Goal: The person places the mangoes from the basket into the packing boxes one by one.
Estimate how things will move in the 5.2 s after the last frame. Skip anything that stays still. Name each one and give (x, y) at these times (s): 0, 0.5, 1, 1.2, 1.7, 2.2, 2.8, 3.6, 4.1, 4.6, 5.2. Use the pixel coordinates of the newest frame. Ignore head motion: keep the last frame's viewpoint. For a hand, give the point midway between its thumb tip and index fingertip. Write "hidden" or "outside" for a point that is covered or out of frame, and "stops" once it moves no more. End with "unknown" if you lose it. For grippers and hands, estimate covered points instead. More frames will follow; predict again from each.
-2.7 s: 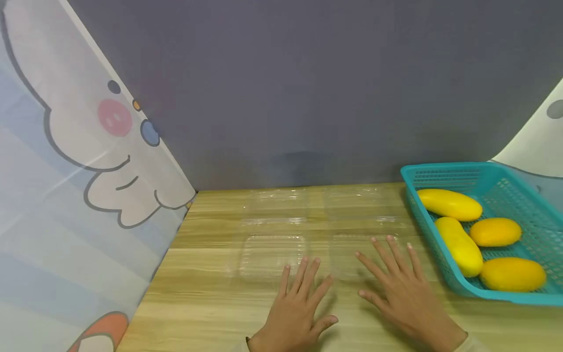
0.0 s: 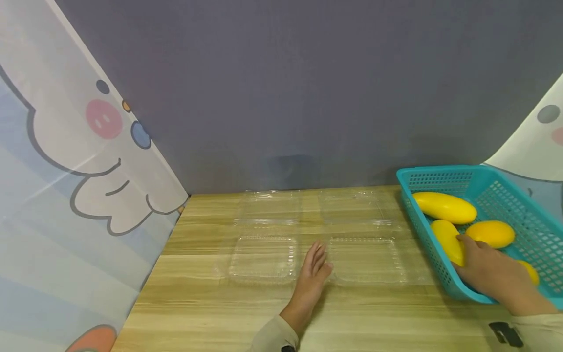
large yellow mango: (449, 242) (449, 238) (450, 235) (451, 233) (448, 229) (426, 236) (389, 246) (368, 254) (358, 258) (356, 258) (352, 258)

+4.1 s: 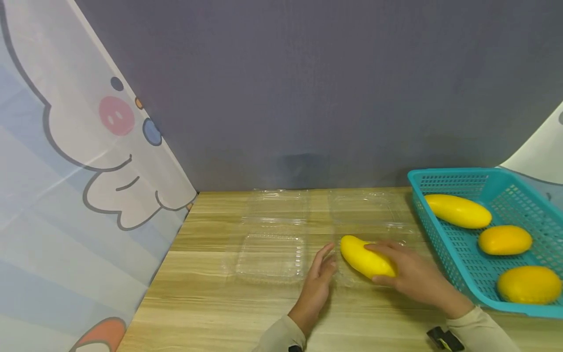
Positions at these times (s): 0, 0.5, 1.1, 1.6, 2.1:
right hand: (372, 267) (370, 266) (365, 263) (366, 262) (402, 252)

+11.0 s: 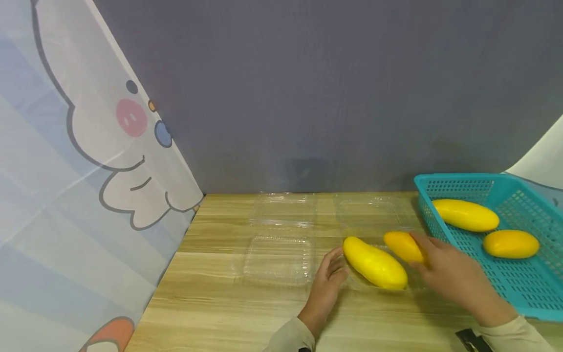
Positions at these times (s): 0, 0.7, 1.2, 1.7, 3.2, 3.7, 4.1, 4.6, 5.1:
orange-yellow mango: (406, 247) (401, 245) (402, 253) (404, 261) (412, 274) stops
clear plastic clamshell box: (376, 239) (376, 239) (376, 239) (376, 239) (374, 240) (372, 241) (372, 243) (371, 246) (368, 248)
left hand: (348, 262) (347, 261) (348, 263) (349, 265) (339, 257) (337, 251) (334, 251) (331, 250) (327, 248)
right hand: (417, 253) (410, 252) (407, 255) (411, 255) (433, 247) (429, 247) (428, 253) (426, 258) (422, 257)

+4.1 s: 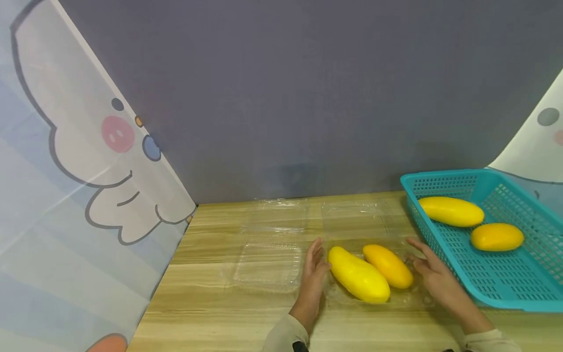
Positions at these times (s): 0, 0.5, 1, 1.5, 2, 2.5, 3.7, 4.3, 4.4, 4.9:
left hand: (326, 255) (323, 254) (318, 253) stops
right hand: (418, 252) (416, 257) (412, 256) (409, 251) (407, 248) stops

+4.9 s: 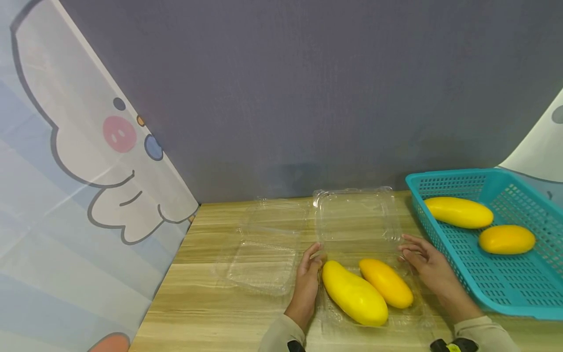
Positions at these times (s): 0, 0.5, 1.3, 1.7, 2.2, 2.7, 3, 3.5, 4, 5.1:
left hand: (320, 256) (320, 255) (321, 255) (321, 255) (315, 244) (310, 230) (316, 237) (312, 237) (307, 233) (314, 227)
right hand: (410, 247) (408, 245) (411, 234) (412, 230) (415, 225) (412, 228) (402, 238) (407, 236) (410, 233) (426, 219)

